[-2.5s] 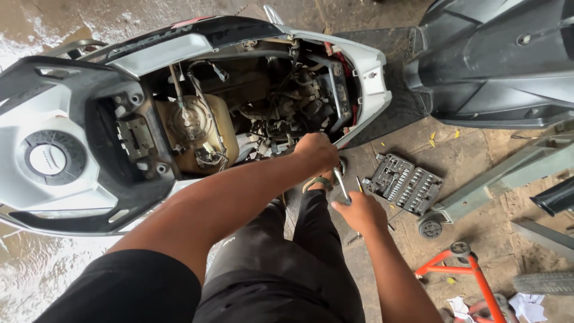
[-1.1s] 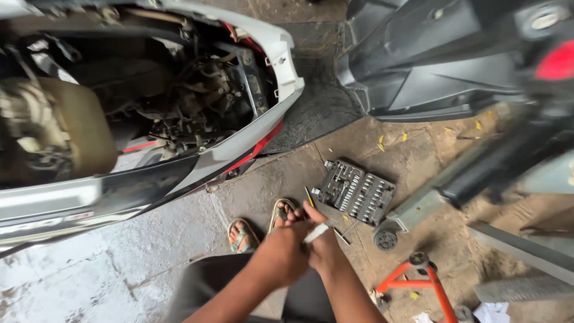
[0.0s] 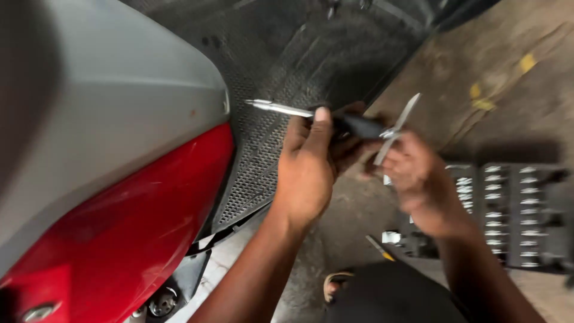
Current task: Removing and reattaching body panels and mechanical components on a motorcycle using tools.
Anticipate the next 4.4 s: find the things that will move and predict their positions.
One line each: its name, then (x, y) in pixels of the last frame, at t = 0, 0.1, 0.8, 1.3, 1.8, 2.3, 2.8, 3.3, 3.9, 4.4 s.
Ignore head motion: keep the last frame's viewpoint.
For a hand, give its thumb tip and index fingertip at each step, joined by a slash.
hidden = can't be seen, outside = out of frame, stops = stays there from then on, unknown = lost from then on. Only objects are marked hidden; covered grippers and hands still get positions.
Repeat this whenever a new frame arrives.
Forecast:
black-handled screwdriver: (334, 121) (332, 109) (282, 72) (277, 76) (284, 81) (288, 95) (282, 120) (283, 108) (288, 102) (287, 105)
metal sliding T-bar handle: (396, 130) (402, 111) (329, 20) (321, 26) (346, 14) (351, 78) (335, 166) (389, 93) (362, 46) (362, 46)
left hand: (317, 108)/(332, 108) (315, 96)/(330, 101) (263, 75)/(284, 78) (261, 78)/(283, 80) (304, 152)/(294, 138) (303, 159)/(287, 137) (285, 98)/(300, 101) (288, 93)/(302, 85) (291, 85)/(302, 94) (282, 87)/(298, 95)
right hand: (405, 145)/(363, 126) (392, 136)/(371, 129) (314, 53)/(316, 72) (310, 55)/(310, 72) (315, 32)/(328, 48) (336, 93)/(312, 76) (362, 120)/(348, 76) (375, 63)/(374, 66) (321, 91)/(329, 93) (310, 107)/(312, 94)

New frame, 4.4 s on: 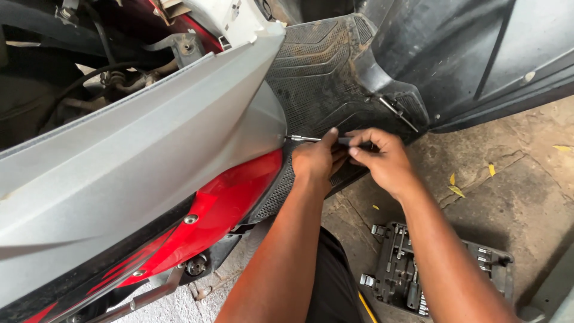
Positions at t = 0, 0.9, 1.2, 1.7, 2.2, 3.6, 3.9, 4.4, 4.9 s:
black-handled screwdriver: (332, 140) (335, 137) (337, 134) (333, 138) hidden (354, 149) (368, 147) (40, 287) outside
small panel screw: (287, 137) (287, 137) (287, 137) (287, 137) (291, 123) hidden hidden hidden hidden
left hand: (332, 129)/(337, 139) (313, 131)/(319, 138) (310, 130)/(317, 133) (305, 127)/(311, 128) (341, 143)/(345, 154) (329, 126)/(325, 127) (320, 136)/(325, 147) unknown
right hand: (351, 143)/(351, 138) (354, 143)/(355, 135) (366, 134)/(357, 141) (354, 145)/(353, 142) (289, 130)/(293, 122) (386, 118)/(379, 124) (413, 140)/(406, 122) outside/(60, 96) outside

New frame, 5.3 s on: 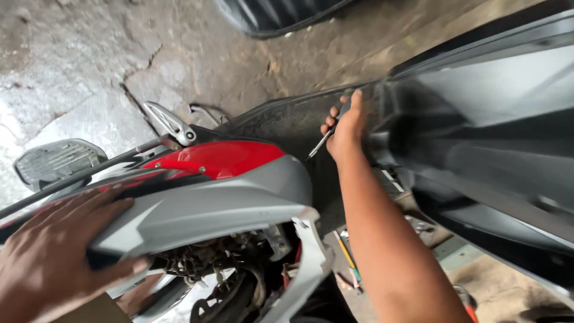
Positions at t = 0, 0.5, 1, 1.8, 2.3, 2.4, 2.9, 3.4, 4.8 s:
black-handled screwdriver: (333, 126) (325, 120) (324, 118) (324, 117) (323, 118) (320, 123) (317, 124) (318, 127) (324, 117)
left hand: (141, 263)/(120, 198) (108, 240)/(113, 205) (96, 232)/(100, 213) (90, 233)/(97, 216) (95, 234)/(100, 216) (94, 232)/(100, 216) (97, 234)/(102, 215) (93, 231)/(98, 215) (107, 221)/(113, 198)
right hand: (359, 94)/(344, 101) (346, 91)/(334, 99) (347, 93)/(335, 100) (346, 93)/(335, 101) (345, 92)/(334, 100) (341, 90)/(331, 98) (335, 91)/(337, 99) (342, 98)/(334, 103) (341, 93)/(342, 91)

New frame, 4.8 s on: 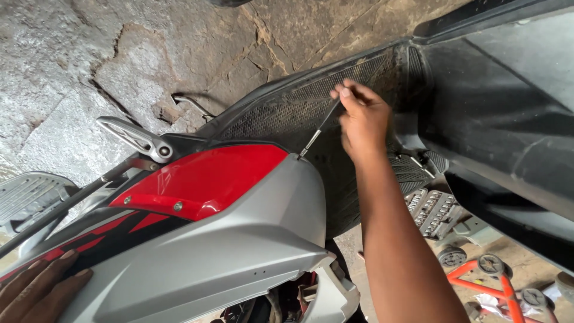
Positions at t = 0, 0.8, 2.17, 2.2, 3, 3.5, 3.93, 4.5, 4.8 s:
left hand: (85, 303)/(86, 271) (86, 307)/(87, 271) (98, 319)/(94, 258) (98, 318)/(94, 258) outside/(97, 260) outside/(101, 257) outside/(99, 260) outside/(98, 261) outside/(96, 259)

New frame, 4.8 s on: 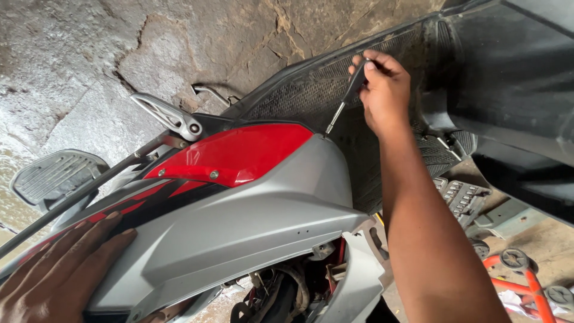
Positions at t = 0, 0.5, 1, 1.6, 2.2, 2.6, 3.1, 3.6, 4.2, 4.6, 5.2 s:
black-handled screwdriver: (347, 96) (351, 97) (351, 95) (389, 93) (368, 121) stops
silver and red scooter body panel: (260, 206) (260, 206) (260, 206) (260, 206) (260, 206) (260, 206) (260, 206) (260, 206) (260, 206) (260, 206) (263, 242)
small panel screw: (325, 135) (325, 135) (325, 135) (325, 135) (324, 134) (315, 134) (318, 133) (322, 130) (321, 129) (394, 114) hidden
left hand: (141, 295)/(126, 229) (133, 288)/(126, 230) (131, 288)/(127, 231) (128, 287)/(124, 228) (123, 276)/(124, 230) (144, 302)/(117, 237) (161, 307)/(117, 228) (164, 306)/(119, 231) (166, 303)/(121, 234) (168, 315)/(120, 236) (197, 315)/(185, 266)
right hand: (367, 63)/(367, 54) (375, 62)/(373, 55) (370, 57)/(370, 50) (400, 53)/(394, 53) (322, 134)/(330, 136) (316, 134)/(324, 132) (322, 132)/(328, 131) (325, 130)/(327, 128) (327, 128)/(323, 120) (397, 121)/(400, 112) (350, 246)/(363, 226)

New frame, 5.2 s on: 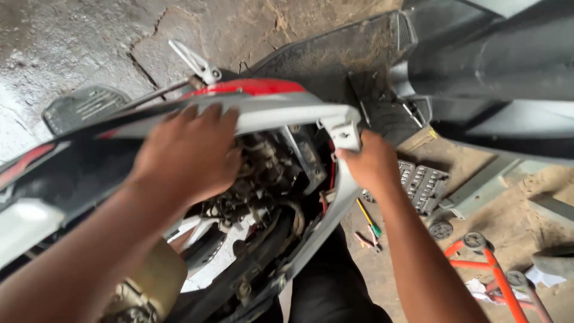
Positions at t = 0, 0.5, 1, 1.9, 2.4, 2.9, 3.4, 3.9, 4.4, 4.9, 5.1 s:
silver and red scooter body panel: (278, 115) (282, 109) (286, 108) (336, 138) (338, 137) (341, 134) (344, 136) (324, 127) (314, 155) (303, 155) (305, 152)
left hand: (225, 149)/(220, 115) (234, 124)/(239, 102) (234, 125)/(246, 98) (330, 187)/(322, 193) (326, 189)/(322, 196) (326, 190)/(323, 196) (326, 193)/(325, 196) (312, 187)/(304, 186) (289, 260)/(281, 256) (270, 268)/(272, 267) (270, 273)/(273, 267)
right hand: (339, 151)/(349, 140) (344, 153)/(355, 146) (344, 149)/(350, 144) (349, 157)/(348, 138) (351, 160)/(346, 140) (354, 158)/(351, 134) (353, 160)/(348, 135) (306, 111)/(316, 77) (328, 95)/(339, 84) (332, 136)/(334, 116) (346, 144)/(337, 125)

